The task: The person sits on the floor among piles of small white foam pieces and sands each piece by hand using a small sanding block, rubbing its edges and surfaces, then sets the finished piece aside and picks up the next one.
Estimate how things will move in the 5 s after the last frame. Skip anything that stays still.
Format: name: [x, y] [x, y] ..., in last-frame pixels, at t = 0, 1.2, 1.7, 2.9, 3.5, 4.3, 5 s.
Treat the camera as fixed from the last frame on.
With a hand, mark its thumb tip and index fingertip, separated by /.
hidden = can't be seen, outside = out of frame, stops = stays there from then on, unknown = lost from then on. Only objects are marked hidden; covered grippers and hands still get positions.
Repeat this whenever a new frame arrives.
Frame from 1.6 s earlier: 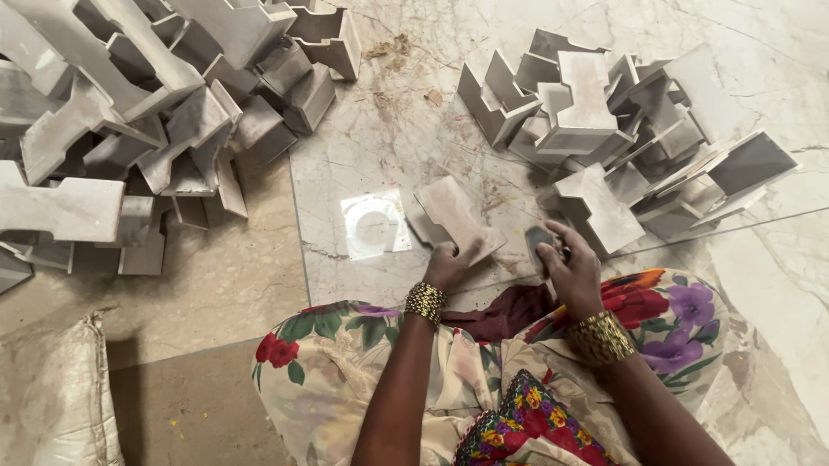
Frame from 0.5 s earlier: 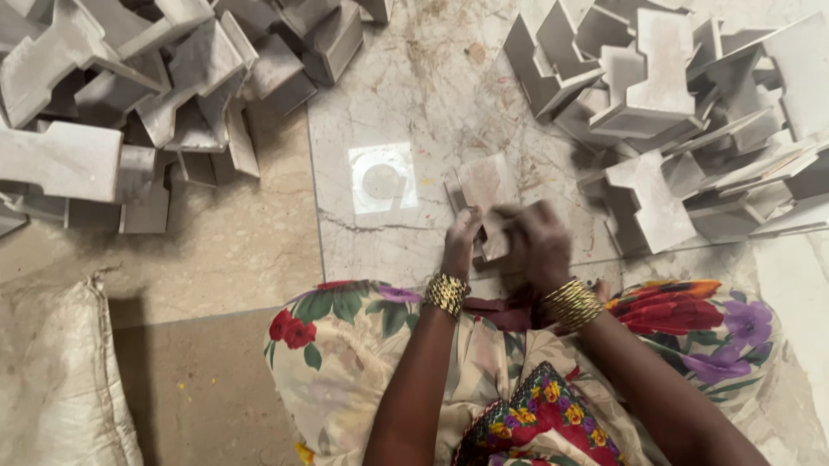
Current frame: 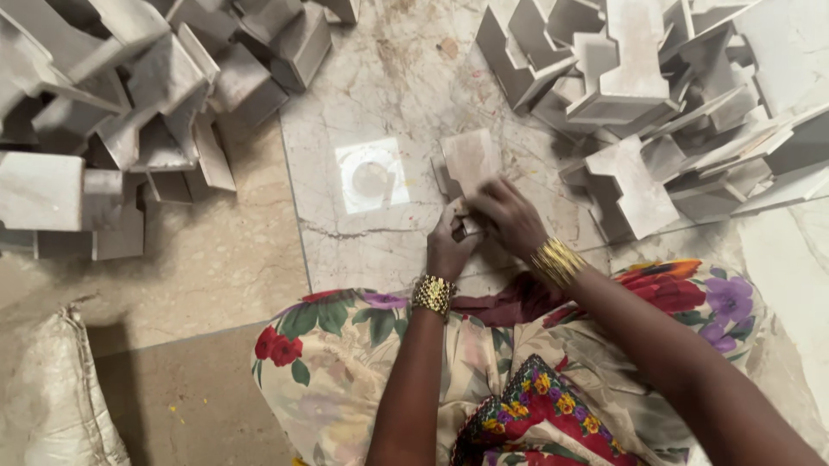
small dark sanding block: [474, 207] [502, 148] [565, 211] [503, 227] [446, 175] [511, 252] [528, 216]
white notched foam holder: [469, 175] [495, 187] [463, 188] [461, 208] [470, 208] [490, 201] [695, 127]
left hand: [486, 234]/[462, 198] [493, 237]/[476, 211] [480, 234]/[471, 214] [451, 211]/[428, 193] [444, 205]/[438, 192] [466, 205]/[451, 174] [659, 180]/[653, 157]
right hand: [464, 209]/[462, 195] [484, 137]/[488, 138] [564, 217]/[556, 211] [511, 224]/[497, 215] [447, 185]/[433, 178] [528, 268]/[515, 258] [673, 181]/[667, 165]

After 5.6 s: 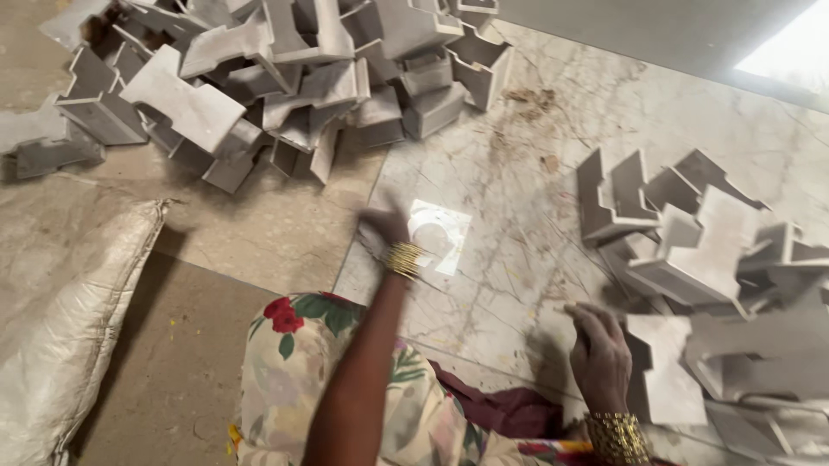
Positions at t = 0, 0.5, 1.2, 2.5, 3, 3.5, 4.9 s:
small dark sanding block: [574, 312] [557, 309] [582, 330] [583, 325] [557, 319] [503, 255] [504, 356]
white notched foam holder: [317, 98] [358, 121] [407, 172] [510, 311] [493, 314] [485, 301] [484, 285]
white notched foam holder: [304, 155] [342, 181] [321, 219] [291, 231] stops
left hand: [399, 195]/[364, 189] [364, 183]/[343, 172] [374, 189]/[375, 195] [503, 310]/[497, 272] [480, 292]/[496, 305] [467, 273]/[499, 284] [489, 294]/[511, 289]
right hand: [580, 320]/[572, 306] [565, 320]/[555, 303] [594, 342]/[587, 324] [591, 333]/[591, 317] [563, 327]/[561, 308] [504, 255]/[504, 248] [515, 369]/[500, 352]

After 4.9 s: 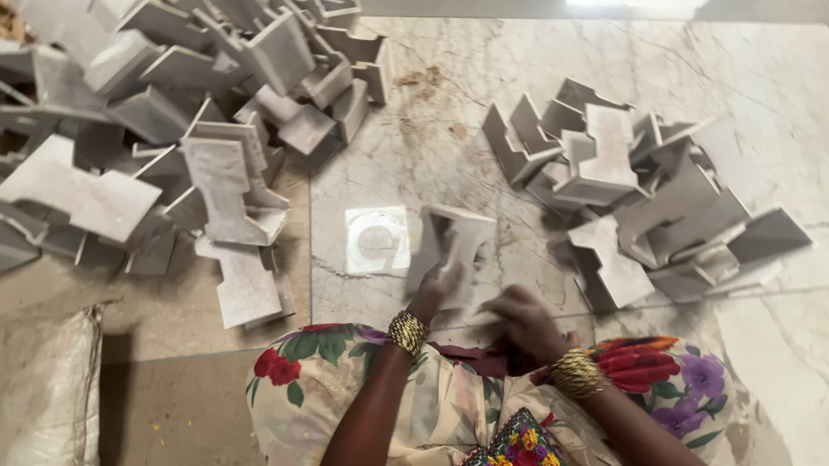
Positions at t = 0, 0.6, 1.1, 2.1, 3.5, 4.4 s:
small dark sanding block: [490, 308] [504, 261] [490, 266] [477, 238] [537, 275] [506, 265]
white notched foam holder: [449, 255] [450, 276] [451, 243] [480, 261] [465, 263] [480, 265]
left hand: [456, 262]/[472, 250] [487, 290]/[466, 296] [426, 247]/[472, 251] [487, 296]/[460, 267] [491, 284]/[471, 286] [470, 263]/[451, 246]
right hand: [502, 314]/[485, 306] [504, 273]/[499, 258] [497, 279]/[490, 262] [469, 239]/[470, 241] [545, 282]/[540, 269] [507, 288]/[502, 264]

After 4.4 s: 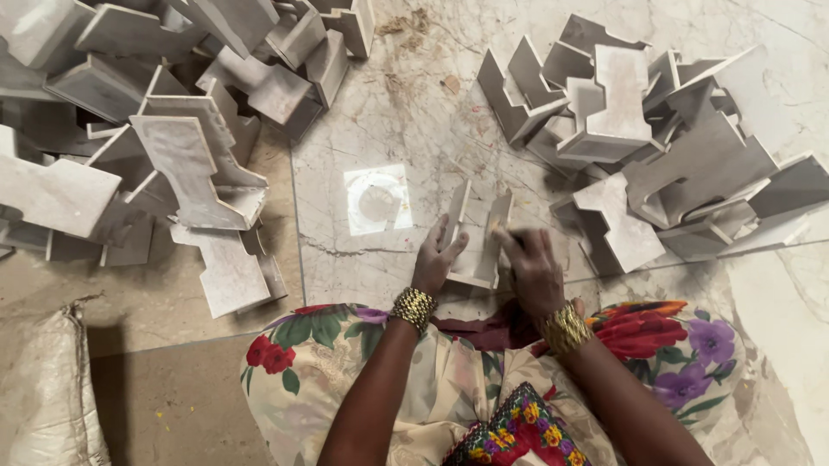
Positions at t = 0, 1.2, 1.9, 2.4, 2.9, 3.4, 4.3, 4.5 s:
small dark sanding block: [505, 237] [471, 281] hidden hidden hidden [579, 228] [506, 228] [513, 239]
white notched foam holder: [477, 237] [453, 233] [680, 187] [648, 123] [590, 140] stops
white notched foam holder: [194, 166] [194, 166] [194, 166] [194, 166] [194, 166] [194, 166] [431, 216] [476, 239]
left hand: [466, 235]/[446, 215] [442, 223]/[424, 200] [654, 234]/[630, 193] [594, 192]/[571, 154] [559, 176]/[534, 150] [493, 181]/[452, 157] [413, 228]/[415, 215] [461, 242]/[463, 232]
right hand: [506, 261]/[500, 237] [491, 290]/[478, 282] [682, 251]/[669, 234] [618, 200]/[630, 189] [602, 212]/[603, 202] [597, 230]/[585, 222] [514, 224]/[501, 217] [517, 230]/[503, 231]

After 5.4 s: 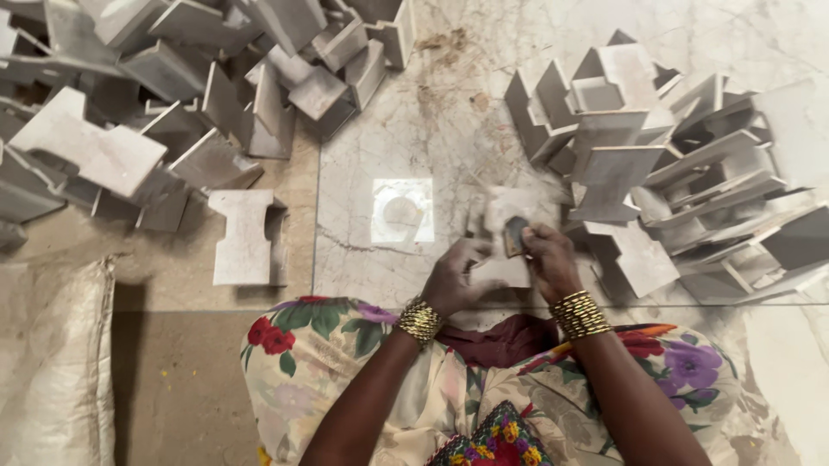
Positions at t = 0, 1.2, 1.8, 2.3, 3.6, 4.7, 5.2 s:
small dark sanding block: [516, 234] [487, 248] [461, 210] [474, 193] [500, 269] [493, 230] [494, 218]
white notched foam holder: [508, 236] [485, 225] [453, 220] [455, 217] [483, 223] [470, 238] [471, 242]
left hand: [505, 288]/[491, 240] [485, 262]/[477, 244] [429, 224]/[443, 215] [432, 222]/[446, 214] [426, 226]/[435, 216] [423, 222]/[432, 230] [422, 225]/[435, 223]
right hand: [527, 229]/[521, 230] [503, 242]/[508, 236] [466, 211]/[464, 205] [477, 202]/[480, 197] [518, 269]/[522, 249] [494, 234]/[495, 224] [496, 215]/[503, 202]

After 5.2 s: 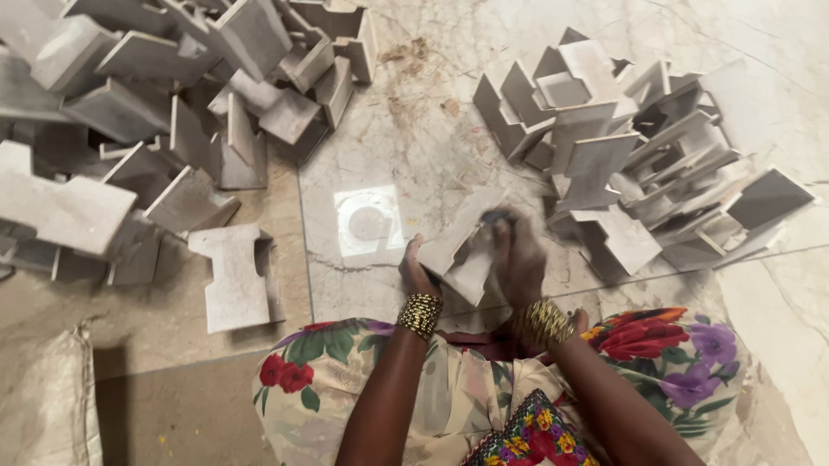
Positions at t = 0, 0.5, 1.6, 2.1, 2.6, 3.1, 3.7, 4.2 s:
small dark sanding block: [494, 220] hidden [504, 273] [504, 232] [542, 230] [631, 202] [754, 162] [680, 163]
white notched foam holder: [466, 246] [474, 243] [437, 214] [452, 229] [493, 253] [485, 236] [723, 70] [659, 121]
left hand: [416, 236]/[427, 232] [415, 232]/[424, 223] [378, 234]/[410, 223] [413, 240]/[436, 229] [473, 247]/[506, 238] [474, 242]/[474, 229] [722, 142]/[704, 108] [643, 180]/[648, 136]
right hand: [496, 217]/[500, 203] [509, 239]/[516, 224] [513, 272]/[505, 254] [502, 238]/[503, 214] [549, 239]/[555, 211] [523, 257]/[524, 244] [755, 154]/[759, 146] [683, 163]/[687, 154]

